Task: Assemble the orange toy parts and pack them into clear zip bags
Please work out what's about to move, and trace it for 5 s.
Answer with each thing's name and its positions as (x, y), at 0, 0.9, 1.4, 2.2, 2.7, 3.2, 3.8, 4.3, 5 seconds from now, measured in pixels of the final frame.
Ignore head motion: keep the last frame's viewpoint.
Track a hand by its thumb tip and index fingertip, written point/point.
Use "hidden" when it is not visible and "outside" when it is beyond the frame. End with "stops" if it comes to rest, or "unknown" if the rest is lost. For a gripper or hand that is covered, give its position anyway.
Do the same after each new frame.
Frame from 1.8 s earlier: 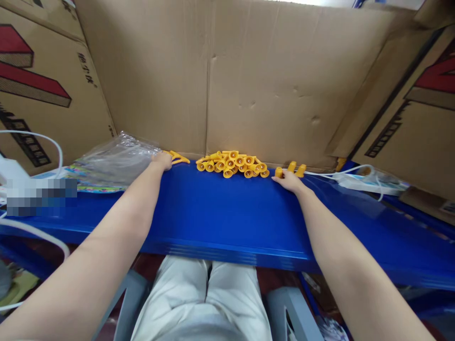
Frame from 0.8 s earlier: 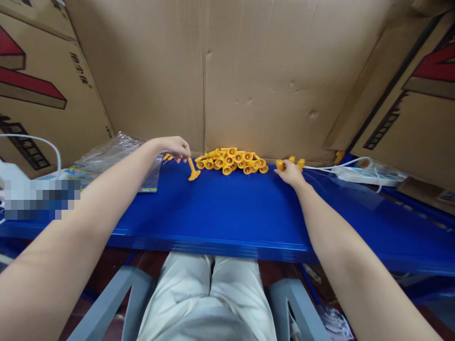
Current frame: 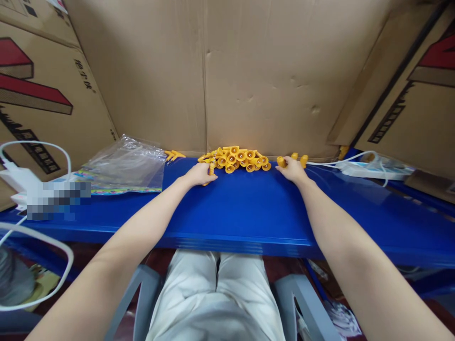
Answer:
orange T-handle corkscrew: (212, 171) (207, 163) (207, 164) (208, 163) (211, 171) (208, 171) stops
orange bell-shaped sleeve: (282, 162) (233, 159) (234, 159) (238, 160) (232, 171) (231, 169) stops
left hand: (215, 176)/(212, 175) (208, 166)/(206, 164) (206, 169)/(205, 164) (205, 167)/(204, 163) (211, 175)/(209, 171) (210, 176)/(210, 172) (209, 174)/(209, 171) (213, 176)/(210, 171) (216, 175)/(209, 170)
right hand: (276, 167)/(278, 162) (236, 163)/(228, 156) (236, 162)/(228, 154) (240, 163)/(234, 157) (233, 175)/(227, 168) (234, 174)/(236, 168) (229, 168)/(231, 170) (234, 156)/(232, 178) (232, 160)/(234, 174)

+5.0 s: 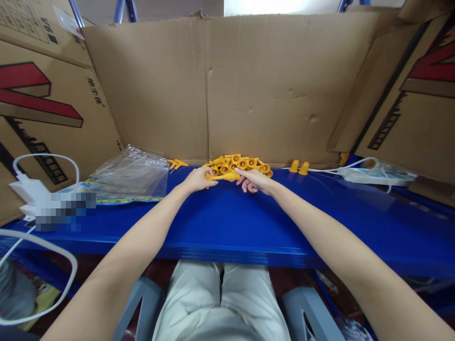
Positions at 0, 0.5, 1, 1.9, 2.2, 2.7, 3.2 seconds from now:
orange T-handle corkscrew: (211, 177) (212, 177) (211, 177) (237, 138) (233, 147) (233, 154) (233, 155)
orange bell-shaped sleeve: (232, 176) (232, 177) (231, 177) (251, 140) (240, 155) (244, 158) (245, 156)
left hand: (219, 183)/(212, 178) (219, 182)/(213, 178) (219, 183)/(213, 177) (217, 176)/(216, 166) (216, 178)/(216, 171) (217, 181)/(217, 174) (217, 182)/(218, 177)
right hand: (234, 168)/(236, 182) (234, 172)/(239, 183) (235, 178)/(233, 174) (246, 143)/(246, 137) (240, 157)/(233, 152) (237, 160)/(236, 151) (290, 162)/(296, 154)

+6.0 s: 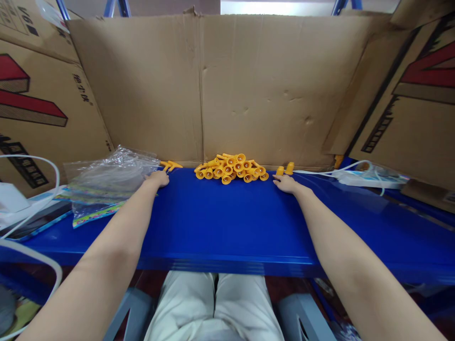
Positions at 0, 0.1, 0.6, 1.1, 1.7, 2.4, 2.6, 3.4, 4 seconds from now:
orange T-handle corkscrew: (166, 166) (166, 166) (179, 165) (181, 166) (185, 177) (186, 171) (190, 160) (201, 167) (203, 169)
orange bell-shaped sleeve: (280, 171) (280, 171) (280, 171) (280, 171) (280, 171) (281, 171) (281, 171) (231, 165) (230, 167)
left hand: (169, 177)/(167, 174) (168, 178)/(168, 177) (179, 178)/(181, 177) (204, 183)/(201, 182) (186, 174)/(184, 176) (178, 176)/(182, 173) (184, 165)/(186, 161) (197, 171)/(199, 168) (198, 174)/(200, 170)
right hand: (273, 180)/(273, 175) (273, 180)/(273, 175) (273, 180)/(272, 176) (273, 180)/(272, 176) (273, 180)/(273, 175) (272, 179)/(273, 174) (276, 174)/(276, 172) (237, 165)/(237, 157) (236, 166)/(236, 158)

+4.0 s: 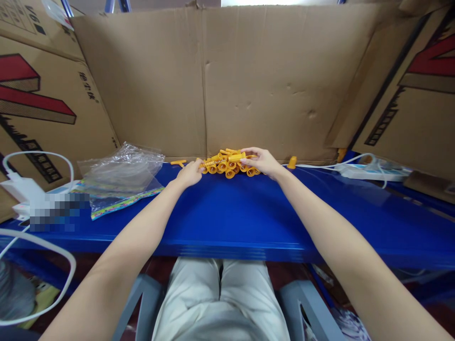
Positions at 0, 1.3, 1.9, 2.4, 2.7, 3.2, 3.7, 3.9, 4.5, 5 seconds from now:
orange T-handle corkscrew: (207, 164) (210, 168) (210, 166) (209, 166) (209, 166) (209, 167) (209, 175) stops
orange bell-shaped sleeve: (237, 157) (235, 164) (235, 163) (231, 164) (233, 163) (231, 166) (231, 174) stops
left hand: (202, 169)/(203, 165) (213, 170)/(212, 167) (213, 168)/(212, 164) (212, 168)/(211, 164) (212, 169)/(212, 164) (212, 170)/(212, 165) (213, 179)/(211, 176) (216, 181)/(211, 178) stops
right hand: (239, 161)/(239, 152) (237, 153)/(240, 171) (238, 151)/(239, 172) (234, 162)/(235, 165) (236, 155)/(235, 169) (234, 159)/(236, 171) (232, 178)/(235, 178) (231, 177)/(236, 181) (232, 180)/(231, 173) (233, 177)/(232, 173)

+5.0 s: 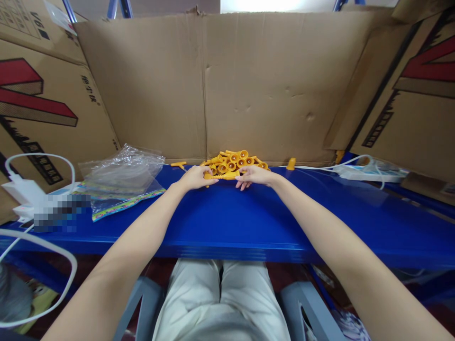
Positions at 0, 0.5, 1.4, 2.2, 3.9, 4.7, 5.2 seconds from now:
orange bell-shaped sleeve: (231, 175) (231, 176) (230, 177) (231, 175) (245, 156) hidden hidden
left hand: (218, 181)/(211, 178) (218, 181)/(210, 178) (219, 180)/(210, 176) (220, 179)/(210, 171) (220, 184)/(223, 172) (220, 185)/(221, 183) (220, 185)/(221, 184)
right hand: (233, 178)/(232, 175) (232, 167)/(235, 181) (232, 172)/(235, 182) (234, 168)/(233, 179) (240, 156)/(242, 151) (281, 167)/(285, 165) (283, 167)/(284, 169)

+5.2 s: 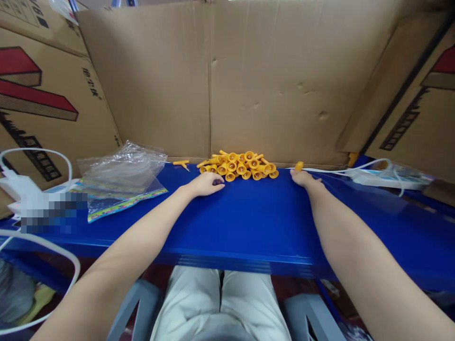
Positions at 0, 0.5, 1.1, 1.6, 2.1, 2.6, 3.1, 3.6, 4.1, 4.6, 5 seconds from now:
orange T-handle corkscrew: (181, 164) (181, 164) (181, 164) (187, 169) (200, 170) (196, 173) (193, 160) (185, 157) (176, 153) (207, 172) (207, 171)
orange bell-shaped sleeve: (299, 167) (297, 170) (295, 170) (295, 170) (295, 170) (295, 171) (294, 170) (292, 160) (286, 162) (248, 159) (243, 168)
left hand: (224, 186)/(225, 185) (221, 184)/(222, 183) (186, 173)/(191, 161) (187, 171)/(189, 171) (200, 179)/(203, 173) (192, 176)/(194, 173) (188, 164)/(189, 163) unknown

